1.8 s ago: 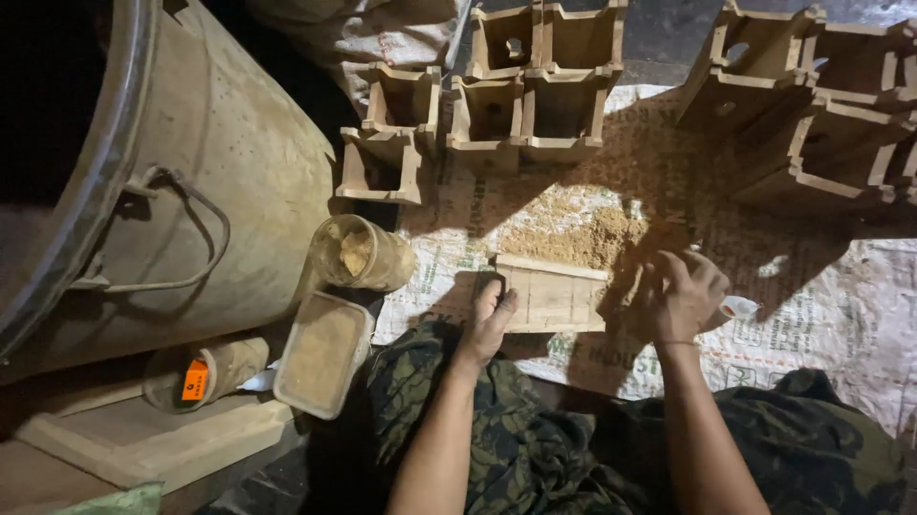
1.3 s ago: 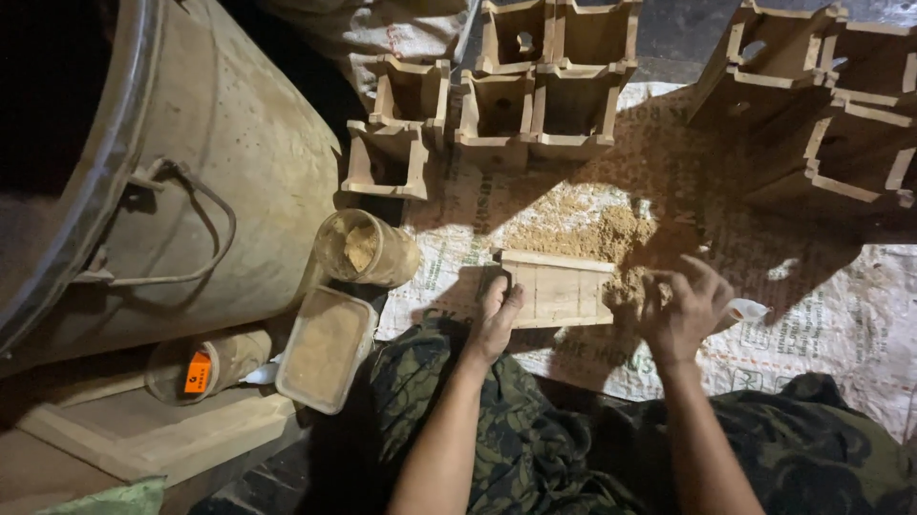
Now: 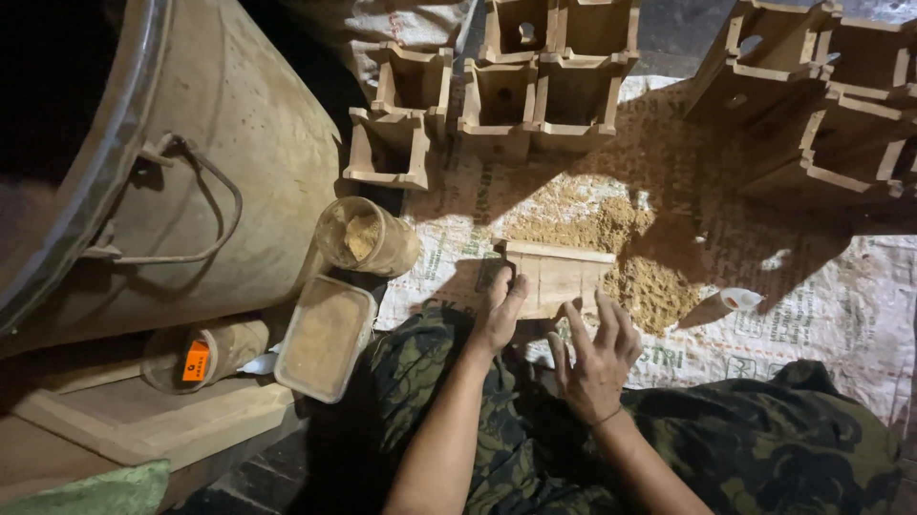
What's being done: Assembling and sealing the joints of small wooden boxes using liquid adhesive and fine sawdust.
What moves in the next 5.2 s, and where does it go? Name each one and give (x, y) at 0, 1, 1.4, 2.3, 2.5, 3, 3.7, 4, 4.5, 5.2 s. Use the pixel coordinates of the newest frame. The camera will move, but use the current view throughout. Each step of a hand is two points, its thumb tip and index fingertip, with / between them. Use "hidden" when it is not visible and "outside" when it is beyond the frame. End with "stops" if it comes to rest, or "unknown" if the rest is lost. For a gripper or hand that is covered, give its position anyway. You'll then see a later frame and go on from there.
left hand: (521, 277)/(507, 266) (507, 270)/(511, 266) (502, 277)/(513, 260) (493, 281)/(506, 266) (495, 278)/(526, 262) (487, 288)/(506, 263) (486, 289)/(506, 262) (495, 277)/(520, 242) (485, 277)/(510, 242) (485, 294)/(507, 266)
right hand: (550, 330)/(568, 302) (658, 264)/(656, 267) (595, 293)/(589, 307) (515, 337)/(513, 315) (520, 338)/(532, 303) (537, 345)/(532, 331) (550, 290)/(566, 256) (538, 315)/(553, 260) (531, 306)/(556, 253) (663, 269)/(674, 256)

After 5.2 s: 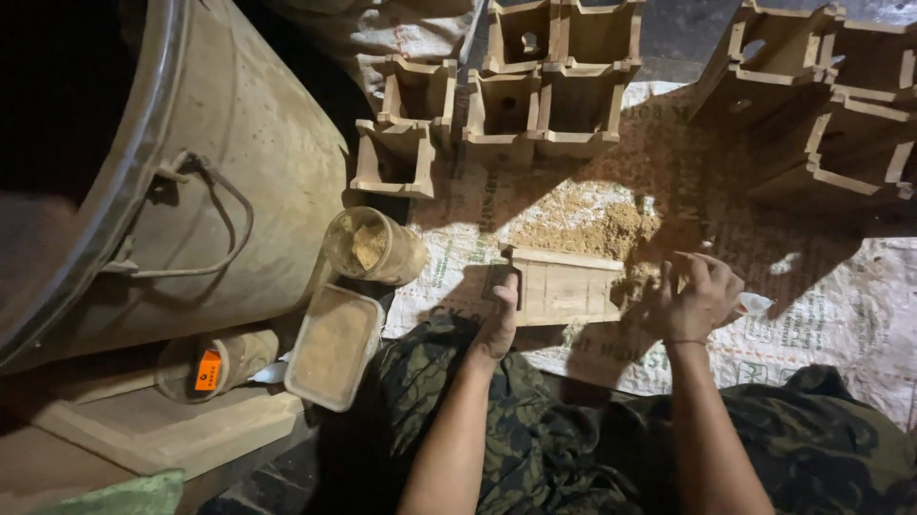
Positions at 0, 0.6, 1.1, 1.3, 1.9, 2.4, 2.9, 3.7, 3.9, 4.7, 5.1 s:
right hand: (668, 270)/(679, 257) (663, 276)/(668, 268) (554, 320)/(592, 269) (561, 295)/(588, 264) (667, 272)/(675, 247) (638, 279)/(639, 279) (557, 315)/(588, 275) (544, 309)/(582, 266) (541, 317)/(581, 262) (658, 288)/(661, 285) (605, 298)/(608, 300)

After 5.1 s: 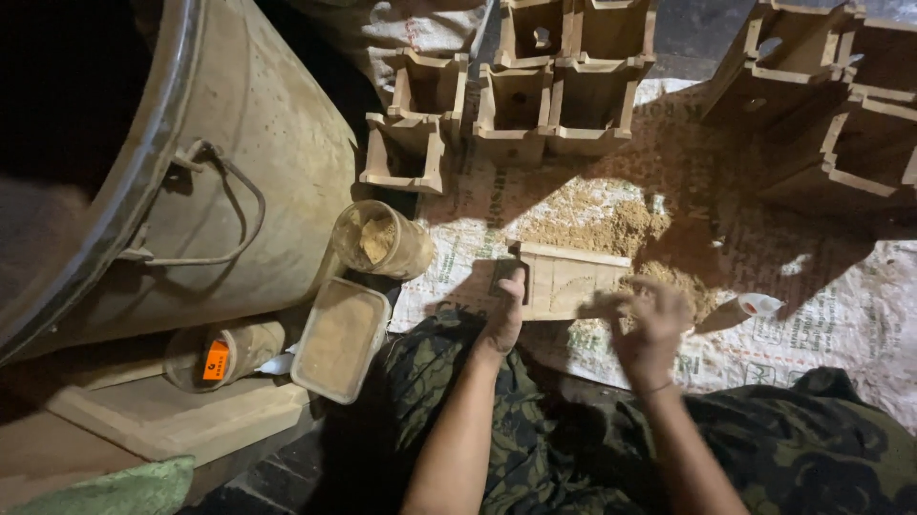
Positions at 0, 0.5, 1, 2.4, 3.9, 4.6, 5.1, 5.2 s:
left hand: (500, 291)/(521, 266) (511, 280)/(533, 243) (509, 287)/(528, 248) (511, 282)/(529, 250) (498, 292)/(517, 265) stops
right hand: (614, 299)/(617, 301) (545, 333)/(542, 313) (542, 337)/(537, 323) (544, 294)/(569, 253) (586, 315)/(621, 278) (622, 287)/(640, 272) (611, 306)/(627, 281) (633, 292)/(649, 275)

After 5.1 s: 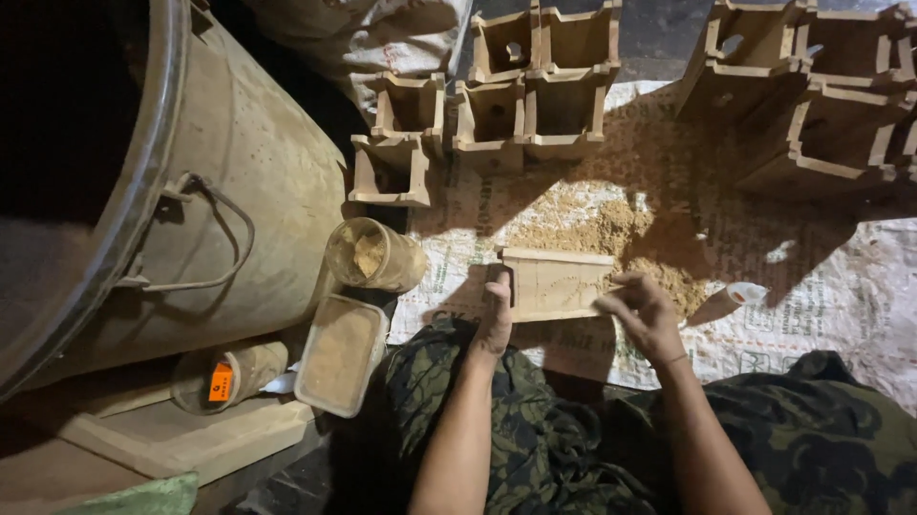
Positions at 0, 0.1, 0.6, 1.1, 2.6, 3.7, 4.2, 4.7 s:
left hand: (489, 292)/(503, 268) (488, 289)/(504, 267) (500, 281)/(518, 246) (491, 295)/(508, 268) (488, 295)/(507, 270) (494, 284)/(514, 256) (488, 281)/(537, 288) (497, 284)/(526, 256)
right hand: (598, 303)/(612, 276) (618, 287)/(633, 269) (557, 309)/(594, 263) (647, 287)/(655, 286) (606, 271)/(625, 260) (550, 314)/(553, 315) (520, 351)/(518, 326) (529, 346)/(524, 321)

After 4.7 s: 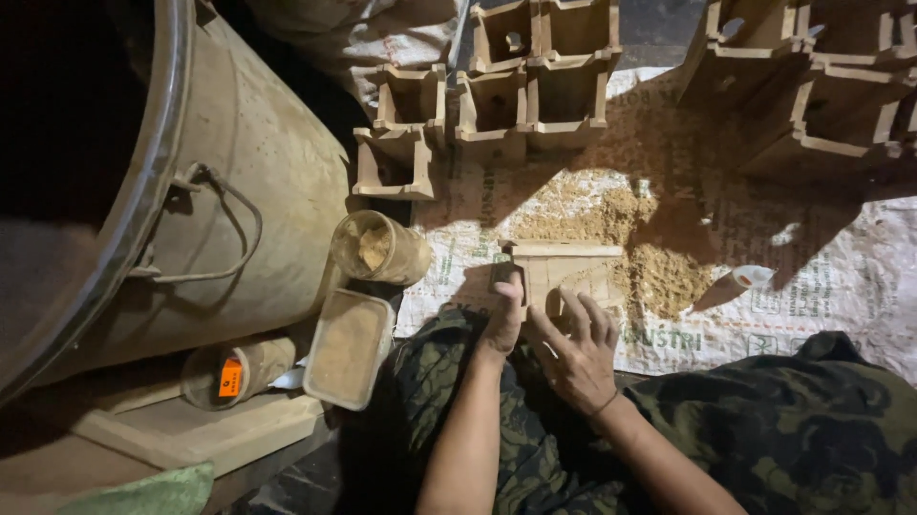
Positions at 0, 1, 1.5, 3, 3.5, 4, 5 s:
small white glue bottle: (752, 278) (752, 278) (645, 312) (566, 336) (550, 343) (543, 342) (539, 343)
left hand: (500, 275)/(528, 248) (502, 286)/(547, 266) (503, 281)/(516, 254) (498, 273)/(541, 261) (496, 270)/(537, 248) (497, 270)/(533, 250) (496, 271)/(540, 260)
right hand: (534, 337)/(528, 312) (737, 263)/(782, 271) (618, 315)/(635, 304) (565, 346)/(569, 322) (550, 342)/(549, 329) (544, 341)/(545, 332) (539, 342)/(540, 335)

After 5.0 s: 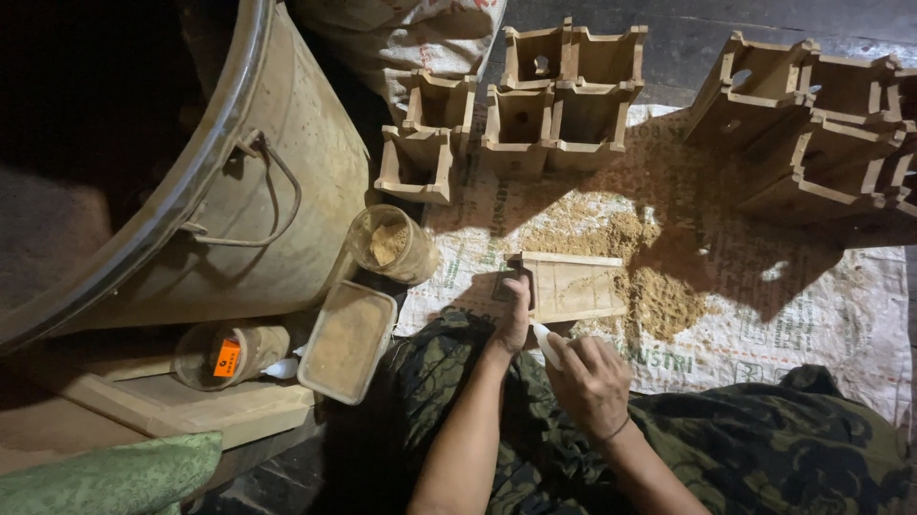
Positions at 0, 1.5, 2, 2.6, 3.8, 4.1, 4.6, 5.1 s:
small tapered wooden box: (575, 288) (573, 289) (572, 289) (570, 288) (569, 291) (568, 291) (594, 309) (596, 301)
small white glue bottle: (549, 345) (597, 341) (610, 339) (624, 337) (747, 300) stops
left hand: (509, 275)/(551, 269) (507, 277)/(529, 270) (509, 274)/(552, 262) (508, 275)/(545, 257) (524, 275)/(525, 260) (535, 299)/(525, 279) (570, 314)/(564, 307) (579, 330)/(567, 312)
right hand: (548, 345)/(549, 338) (595, 337)/(598, 335) (601, 331)/(610, 333) (619, 331)/(627, 329) (731, 301)/(756, 298) (730, 313)/(759, 305) (739, 341)/(794, 313) (711, 328)/(702, 318)

